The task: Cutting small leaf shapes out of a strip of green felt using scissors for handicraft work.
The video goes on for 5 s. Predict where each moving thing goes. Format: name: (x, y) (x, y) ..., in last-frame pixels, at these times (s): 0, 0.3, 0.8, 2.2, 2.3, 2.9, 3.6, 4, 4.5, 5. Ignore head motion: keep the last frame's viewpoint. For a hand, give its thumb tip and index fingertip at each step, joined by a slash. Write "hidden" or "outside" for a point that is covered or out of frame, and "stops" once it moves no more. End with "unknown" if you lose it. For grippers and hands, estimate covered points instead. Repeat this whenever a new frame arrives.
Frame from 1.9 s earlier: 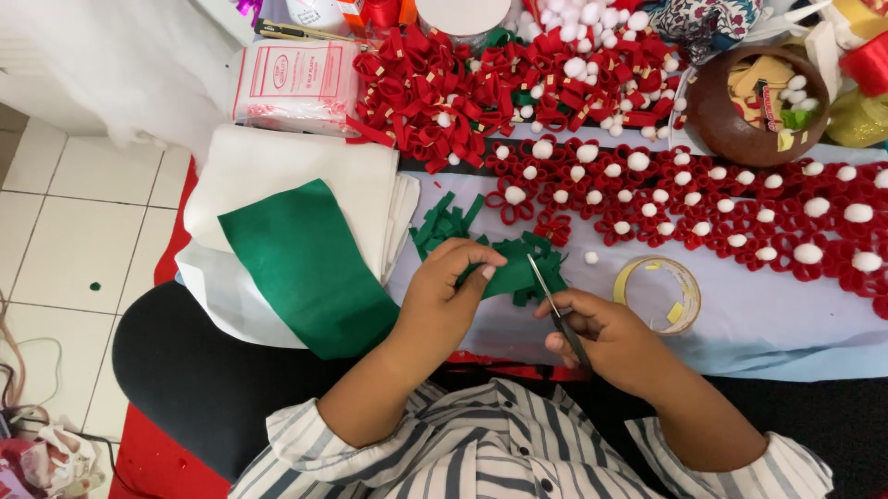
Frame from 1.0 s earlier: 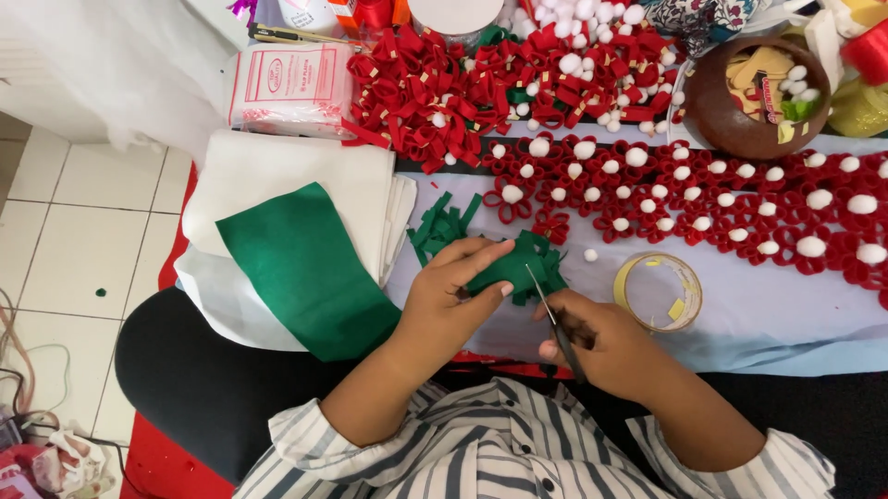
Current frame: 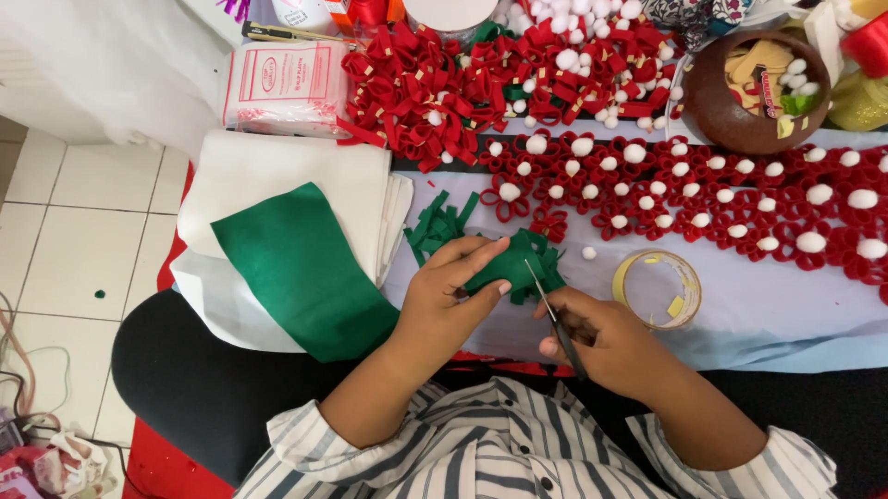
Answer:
black-handled scissors: (552, 317) (552, 319) (552, 315) (554, 312) (550, 322) (551, 319) (550, 316) (553, 313) (552, 308) (557, 299)
small green felt strip: (499, 268) (500, 268) (499, 267) (501, 264) (498, 264) (504, 271) (503, 271) (513, 280) (511, 276) (523, 277)
left hand: (506, 283)/(504, 235) (508, 282)/(504, 235) (506, 284)/(501, 236) (504, 280)/(499, 232) (504, 278)/(497, 230) (513, 285)/(508, 235) (512, 281)/(507, 232) (525, 296)/(519, 243) (525, 292)/(517, 229) (506, 280)/(520, 258)
right hand: (541, 342)/(538, 318) (542, 341)/(537, 317) (539, 341)/(538, 316) (544, 337)/(543, 316) (541, 343)/(542, 322) (541, 342)/(540, 319) (540, 341)/(538, 319) (541, 335)/(542, 314) (539, 328)/(542, 314) (545, 321)/(546, 306)

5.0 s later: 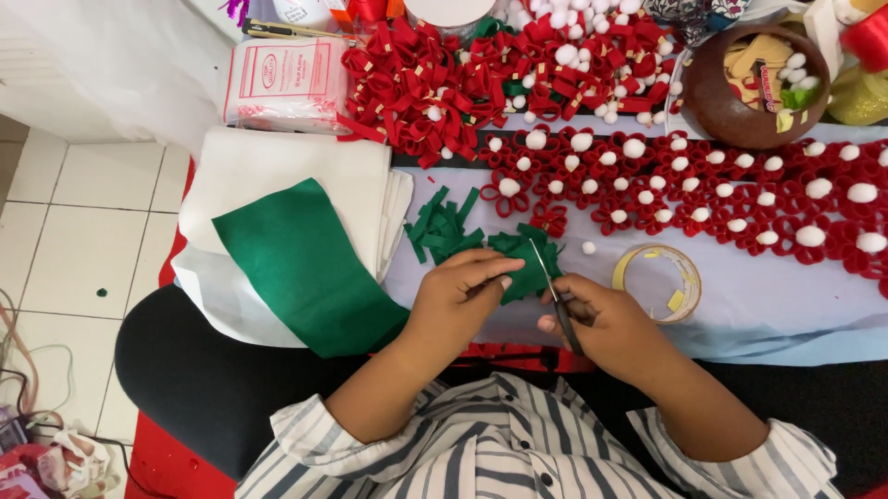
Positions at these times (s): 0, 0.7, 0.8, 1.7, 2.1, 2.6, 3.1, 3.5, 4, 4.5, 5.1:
small green felt strip: (522, 276) (504, 267) (505, 266) (513, 274) (517, 279) (507, 257) (510, 258) (509, 253) (512, 259) (513, 259) (524, 272)
left hand: (505, 278)/(519, 256) (512, 274)/(510, 243) (511, 275)/(512, 244) (521, 289)/(520, 256) (525, 293)/(528, 260) (494, 268)/(494, 239) (503, 277)/(499, 238) (499, 273)/(493, 232) (511, 277)/(503, 236) (509, 276)/(502, 235) (525, 288)/(521, 248)

